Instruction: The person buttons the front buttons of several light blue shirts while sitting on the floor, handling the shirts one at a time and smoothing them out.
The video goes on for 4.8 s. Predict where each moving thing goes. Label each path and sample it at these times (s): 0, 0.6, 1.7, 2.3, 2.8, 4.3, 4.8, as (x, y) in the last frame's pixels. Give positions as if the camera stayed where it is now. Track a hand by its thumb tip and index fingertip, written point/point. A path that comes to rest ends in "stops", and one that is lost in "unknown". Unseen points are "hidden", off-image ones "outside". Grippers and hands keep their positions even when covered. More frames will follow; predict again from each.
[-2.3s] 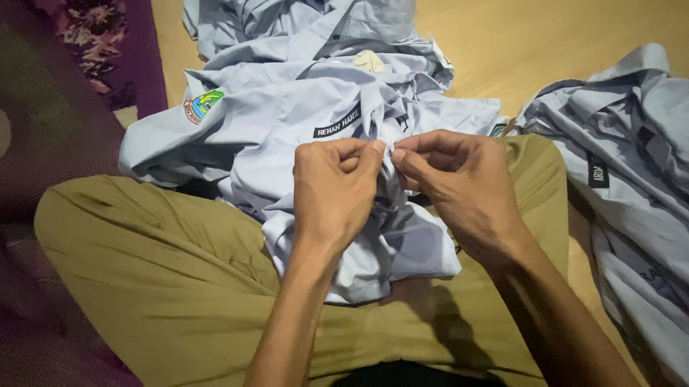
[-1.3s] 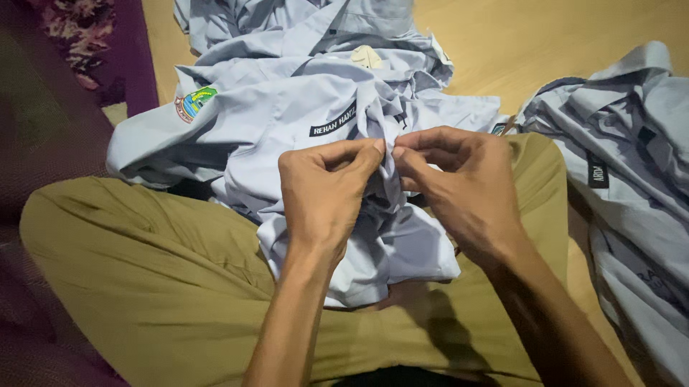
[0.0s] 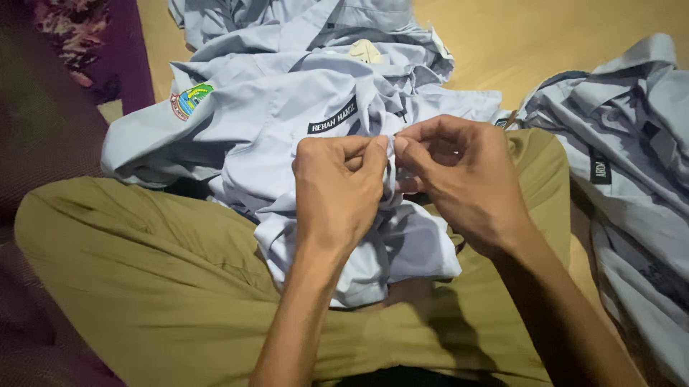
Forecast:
light blue uniform shirt with badges: (347, 166) (346, 164) (340, 163) (343, 149) (336, 160) (343, 167) (345, 169)
left hand: (382, 137)/(365, 182) (380, 144)/(391, 165) (373, 142)/(385, 156) (382, 102)/(380, 112) (365, 103)/(352, 101) (354, 133)/(356, 113) (395, 152)/(363, 133)
right hand: (393, 139)/(393, 148) (394, 155)/(389, 157) (397, 148)/(390, 157) (396, 104)/(391, 106) (411, 55)/(418, 68) (406, 123)/(420, 153) (403, 130)/(396, 132)

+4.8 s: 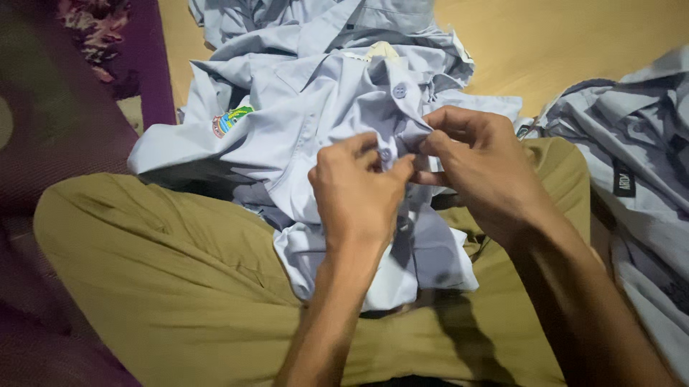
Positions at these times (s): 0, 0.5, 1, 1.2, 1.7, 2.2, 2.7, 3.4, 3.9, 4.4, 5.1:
left hand: (414, 160)/(382, 139) (382, 133)/(387, 131) (360, 121)/(368, 122) (359, 111)/(366, 116) (384, 126)/(357, 109) (384, 139)/(364, 126) (385, 129)/(385, 134) (388, 124)/(393, 138) (392, 124)/(391, 137) (393, 124)/(393, 144) (388, 126)/(390, 149)
right hand: (424, 139)/(417, 140) (392, 152)/(416, 146) (463, 121)/(452, 107) (464, 154)/(463, 145) (401, 125)/(403, 119) (386, 121)/(390, 132) (401, 115)/(417, 143) (400, 121)/(405, 142) (403, 125)/(418, 150) (407, 120)/(410, 144) (408, 127)/(402, 148)

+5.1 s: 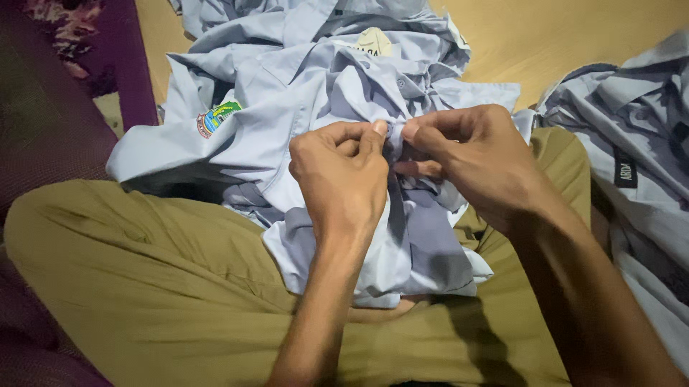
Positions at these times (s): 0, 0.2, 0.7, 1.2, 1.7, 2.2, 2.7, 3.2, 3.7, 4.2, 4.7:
light blue uniform shirt with badges: (357, 169) (357, 168) (358, 168) (357, 167) (358, 168) (358, 165) (360, 166) (370, 177) (371, 202) (362, 176) (364, 162)
left hand: (382, 123)/(384, 149) (382, 124)/(383, 142) (390, 133)/(393, 144) (396, 126)/(394, 145) (374, 127)/(378, 141) (371, 89)/(374, 97) (402, 154)/(375, 142) (379, 149)/(385, 149) (362, 160)/(354, 169) (375, 191)/(366, 191) (356, 126)/(357, 116)
right hand: (404, 125)/(398, 147) (406, 127)/(399, 144) (407, 143)/(405, 147) (388, 129)/(399, 145) (403, 127)/(398, 138) (379, 128)/(409, 123) (420, 130)/(434, 124) (424, 152)/(425, 161) (425, 177)/(457, 171) (433, 170)/(436, 177) (421, 125)/(433, 98)

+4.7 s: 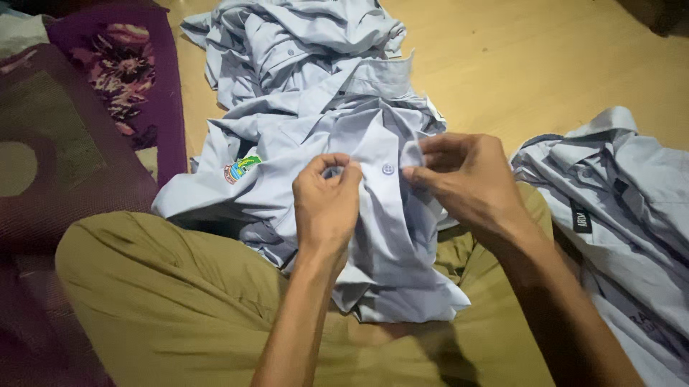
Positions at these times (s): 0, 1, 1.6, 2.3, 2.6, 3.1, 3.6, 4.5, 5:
left hand: (354, 171)/(356, 165) (387, 177)/(370, 184) (401, 178)/(404, 184) (397, 179)/(369, 206) (398, 179)/(372, 206) (404, 178)/(384, 205) (399, 183)/(402, 193) (389, 163)/(385, 186) (395, 168)/(400, 180)
right hand: (402, 171)/(411, 153) (421, 169)/(427, 194) (416, 169)/(430, 204) (424, 166)/(427, 186) (414, 172)/(416, 195) (414, 176)/(413, 195) (414, 181)/(407, 189) (409, 182)/(409, 193) (402, 180)/(400, 182)

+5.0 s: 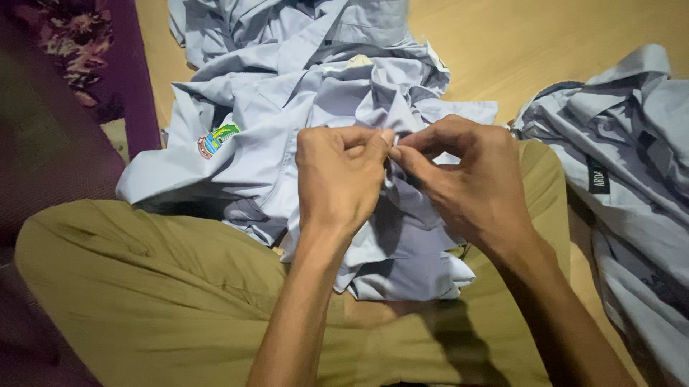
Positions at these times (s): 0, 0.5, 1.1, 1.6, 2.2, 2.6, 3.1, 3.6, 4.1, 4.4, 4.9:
light blue uniform shirt with badges: (347, 173) (348, 172) (348, 173) (347, 173) (346, 171) (350, 174) (348, 181) (350, 189) (347, 175) stops
left hand: (389, 133)/(395, 148) (391, 123)/(393, 149) (395, 136)/(394, 158) (389, 124)/(394, 133) (345, 112)/(347, 102) (369, 186)/(358, 175) (329, 149)/(340, 145) (344, 134)/(353, 148) (316, 94)/(319, 100) (312, 94)/(310, 101) (324, 94)/(306, 129)
right hand: (397, 148)/(395, 151) (407, 140)/(414, 142) (414, 140)/(412, 151) (409, 128)/(405, 134) (395, 181)/(398, 166) (400, 156)/(416, 145) (380, 165)/(410, 145) (393, 190)/(393, 189) (390, 205)/(421, 164) (425, 157)/(427, 151) (356, 176)/(365, 183)

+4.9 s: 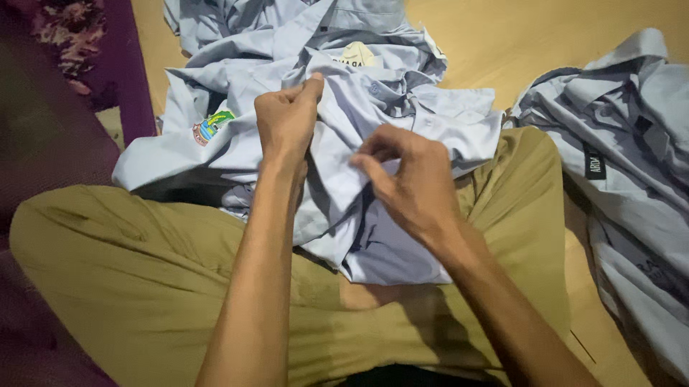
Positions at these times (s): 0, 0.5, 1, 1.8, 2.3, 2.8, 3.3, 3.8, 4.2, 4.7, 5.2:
light blue uniform shirt with badges: (338, 159) (337, 161) (341, 163) (343, 164) (345, 163) (341, 166) (325, 166) (334, 166) (332, 165) (327, 159) (326, 163)
left hand: (319, 76)/(301, 112) (329, 79)/(318, 115) (306, 88)/(318, 108) (301, 97)/(296, 100) (301, 96)/(300, 101) (327, 135)/(322, 142) (253, 98)/(240, 82) (259, 93)/(260, 93) (257, 103)/(226, 107) (330, 37)/(323, 72) (190, 52)/(215, 69)
right hand: (351, 157)/(360, 165) (383, 199)/(372, 176) (362, 205)/(385, 171) (402, 192)/(410, 222) (442, 160)/(438, 178) (401, 214)/(406, 208) (428, 102)/(438, 86) (424, 81)/(412, 75) (391, 97)/(399, 78) (327, 75)/(333, 38) (421, 110)/(442, 96)

